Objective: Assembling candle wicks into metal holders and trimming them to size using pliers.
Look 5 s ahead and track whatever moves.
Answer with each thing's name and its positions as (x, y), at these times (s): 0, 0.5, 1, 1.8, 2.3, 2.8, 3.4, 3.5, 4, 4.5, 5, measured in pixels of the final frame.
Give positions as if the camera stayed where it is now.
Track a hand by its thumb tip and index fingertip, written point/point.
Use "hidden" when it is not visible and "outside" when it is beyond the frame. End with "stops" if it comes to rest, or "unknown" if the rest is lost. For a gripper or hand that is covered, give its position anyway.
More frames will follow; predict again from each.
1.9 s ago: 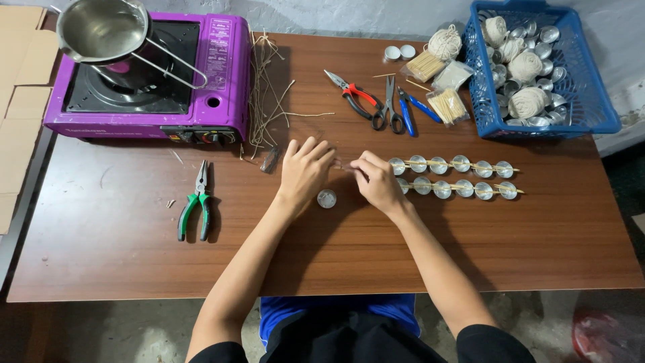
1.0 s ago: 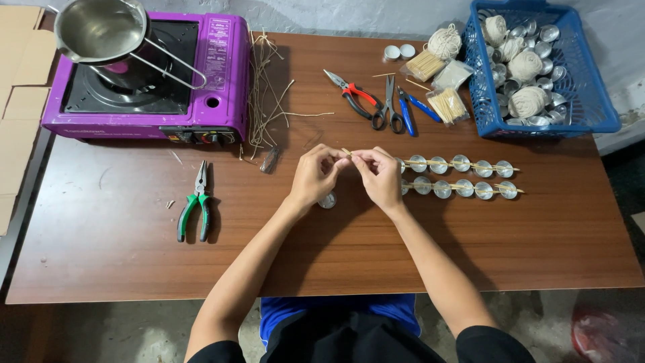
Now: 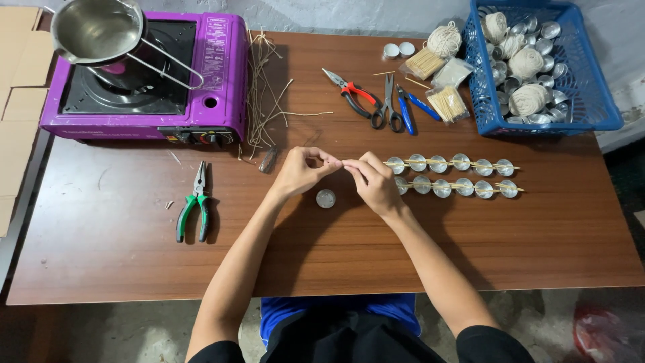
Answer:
red and black needle-nose pliers: (349, 90) (349, 90) (349, 90) (349, 90) (349, 90) (349, 90) (349, 90) (349, 90) (349, 90) (351, 87) (348, 137)
thin wooden wick-holder stick: (341, 162) (344, 166) (339, 168) (344, 160) (346, 161) (345, 160) (345, 157) (339, 154) (312, 141) (313, 131) (320, 131)
left hand: (338, 166)/(337, 163) (342, 170)/(339, 167) (339, 171)/(342, 173) (338, 160)/(336, 157) (342, 163)/(341, 160) (342, 161)/(340, 160) (345, 161)/(342, 156) (341, 152)/(338, 152) (310, 133)/(308, 126) (311, 137)/(310, 119) (317, 136)/(311, 120)
right hand: (345, 164)/(342, 163) (348, 171)/(345, 166) (346, 171)/(344, 170) (346, 164)/(345, 161) (347, 164)/(347, 162) (345, 165)/(344, 160) (345, 163)/(346, 155) (339, 159)/(341, 150) (352, 107)/(363, 86) (350, 105)/(364, 92) (370, 142)/(368, 148)

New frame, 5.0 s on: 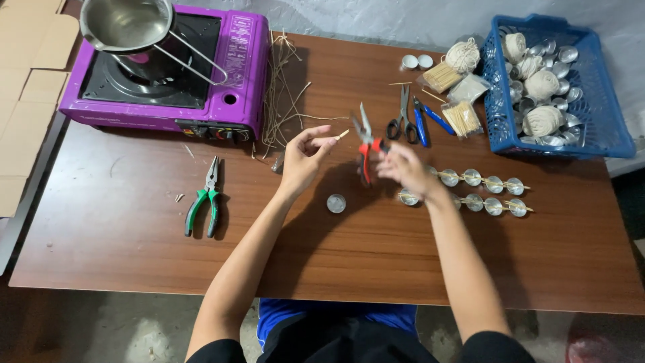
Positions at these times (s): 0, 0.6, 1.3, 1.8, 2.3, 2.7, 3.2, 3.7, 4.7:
red and black needle-nose pliers: (370, 145) (362, 165) stops
thin wooden wick-holder stick: (339, 137) (342, 143) (344, 145) (345, 145) (343, 144) (346, 143) (345, 144) (346, 142) (351, 146)
left hand: (335, 142)/(330, 125) (340, 146)/(333, 129) (345, 148)/(335, 131) (345, 144)/(344, 143) (345, 143)/(343, 142) (346, 145)/(342, 141) (346, 144)/(341, 140) (346, 144)/(342, 140) (349, 148)/(346, 145)
right hand: (387, 151)/(384, 157) (368, 182)/(373, 184) (360, 177)/(367, 184) (361, 175)/(364, 184) (358, 177)/(363, 185) (360, 176)/(366, 184) (358, 178)/(364, 185) (358, 179)/(365, 187) (359, 177)/(367, 182)

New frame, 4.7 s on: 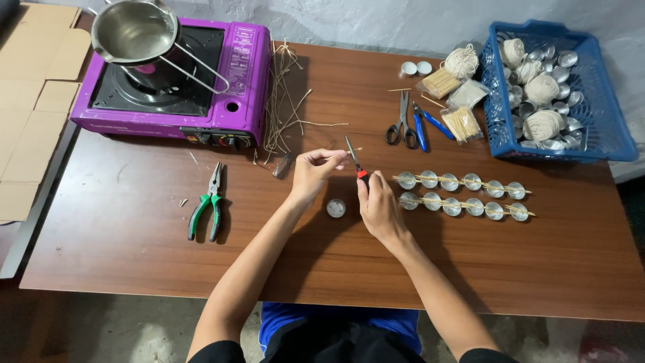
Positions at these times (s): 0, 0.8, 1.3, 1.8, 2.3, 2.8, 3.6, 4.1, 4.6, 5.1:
red and black needle-nose pliers: (361, 172) (361, 172) (360, 173) (358, 172) (358, 174) (355, 172) (356, 172) (382, 151) (368, 108) (360, 107)
thin wooden wick-holder stick: (349, 152) (348, 150) (344, 148) (339, 150) (340, 149) (340, 149) (339, 149) (335, 154) (334, 172) (333, 175)
left hand: (347, 154)/(345, 151) (348, 151)/(346, 149) (344, 151)/(342, 147) (344, 151)/(337, 144) (346, 153)/(332, 137) (343, 152)/(330, 134) (343, 152)/(332, 133) (336, 157)/(335, 147) (334, 176)/(325, 173) (338, 165)/(329, 161)
right hand: (358, 182)/(366, 187) (358, 182)/(367, 187) (357, 183)/(363, 188) (358, 182)/(361, 189) (356, 181)/(360, 188) (354, 183)/(359, 186) (353, 183)/(361, 188) (379, 161)/(384, 170) (366, 118)/(378, 114) (394, 122)/(407, 112)

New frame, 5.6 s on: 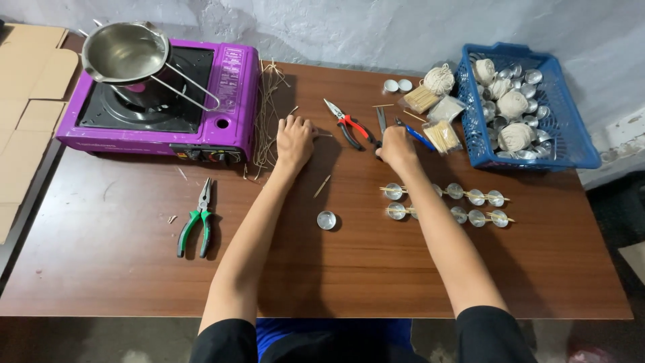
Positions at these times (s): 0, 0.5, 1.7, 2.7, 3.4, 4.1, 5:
black-handled scissors: (384, 133) (373, 132) (339, 152) (342, 159) (398, 135) stops
thin wooden wick-holder stick: (322, 187) (322, 187) (322, 187) (322, 187) (322, 187) (322, 187) (349, 169)
long waxed wick string: (305, 134) (317, 125) (314, 140) (313, 146) (306, 141) hidden (302, 137)
short wick piece: hidden hidden hidden hidden hidden (321, 136) (338, 164)
left hand: (315, 135)/(308, 129) (325, 125)/(315, 116) (334, 148)/(323, 135) (329, 153)/(323, 140) (335, 147)/(328, 140) (321, 139)/(324, 135) (337, 166)/(338, 161)
right hand: (378, 154)/(392, 141) (369, 164)/(369, 147) (327, 168)/(329, 174) (333, 170)/(334, 178) (384, 156)/(394, 156) (369, 146)/(369, 144) (357, 176)/(355, 171)

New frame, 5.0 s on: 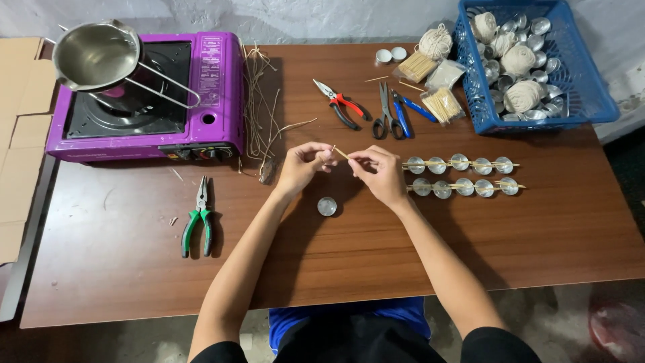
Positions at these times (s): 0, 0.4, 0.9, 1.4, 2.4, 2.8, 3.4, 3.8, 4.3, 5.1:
thin wooden wick-holder stick: (343, 154) (340, 159) (341, 164) (343, 163) (344, 167) (343, 169) (343, 166) (344, 165) (345, 163) (347, 160)
short wick piece: (333, 149) (332, 152) (336, 163) (341, 160) (342, 166) (341, 169) (343, 167) (343, 168) (342, 165) hidden
left hand: (331, 152)/(332, 147) (332, 154)/(332, 149) (338, 166)/(335, 159) (336, 162)/(339, 157) (343, 171)/(342, 163) (343, 174)/(343, 164) (344, 163)/(341, 158) (343, 161)/(340, 159) (343, 158)/(339, 154) (347, 159)/(344, 162)

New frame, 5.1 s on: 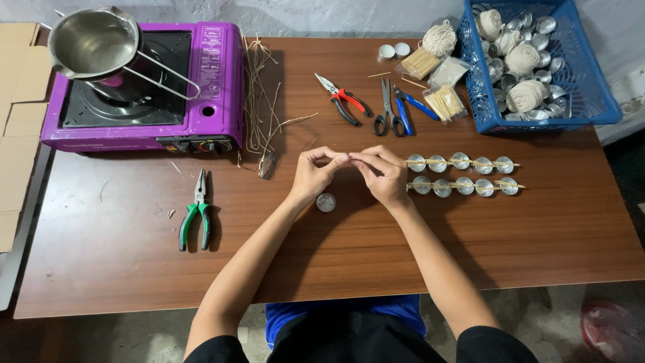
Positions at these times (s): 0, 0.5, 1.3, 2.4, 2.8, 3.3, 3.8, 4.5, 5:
thin wooden wick-holder stick: (349, 155) (349, 156) (348, 158) (343, 163) (329, 188) (327, 202) (328, 203) stops
short wick piece: hidden hidden hidden (339, 163) (327, 188) (326, 203) (328, 204) stops
left hand: (348, 155)/(345, 157) (350, 156)/(348, 162) (344, 161)/(346, 157) (329, 166)/(329, 161) (319, 197)/(311, 196) (314, 209)/(314, 202) stops
right hand: (353, 157)/(351, 156) (354, 155)/(351, 153) (351, 159)/(347, 156) (350, 167)/(346, 159) (342, 186)/(339, 184) (340, 201)/(337, 200) (341, 203)/(339, 202) (330, 218)/(327, 191) (334, 217)/(332, 196)

